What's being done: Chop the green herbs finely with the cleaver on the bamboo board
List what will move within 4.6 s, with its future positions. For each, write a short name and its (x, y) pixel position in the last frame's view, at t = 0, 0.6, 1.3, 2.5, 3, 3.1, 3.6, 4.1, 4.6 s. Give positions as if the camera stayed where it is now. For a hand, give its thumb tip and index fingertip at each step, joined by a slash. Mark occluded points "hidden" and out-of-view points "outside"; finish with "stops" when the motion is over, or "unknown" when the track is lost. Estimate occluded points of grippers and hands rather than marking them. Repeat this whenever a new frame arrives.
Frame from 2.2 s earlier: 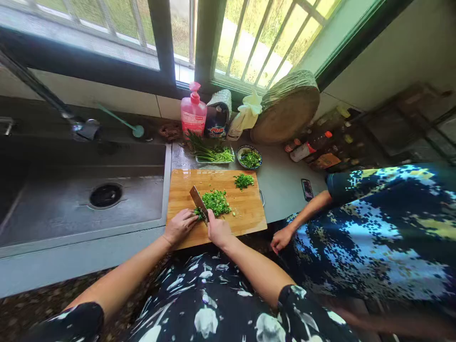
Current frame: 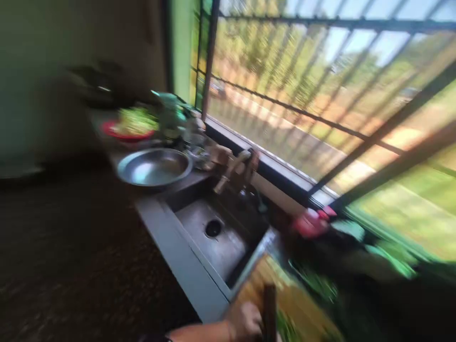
steel cleaver: hidden (281, 319) (280, 318) (282, 312) (281, 312) (281, 311) (278, 313) (279, 310) (278, 308)
left hand: (250, 311)/(256, 307) (266, 338)/(265, 337) outside/(271, 338) (267, 333)/(269, 335) (266, 334)/(269, 335) (266, 334)/(269, 334) (266, 333)/(267, 333) stops

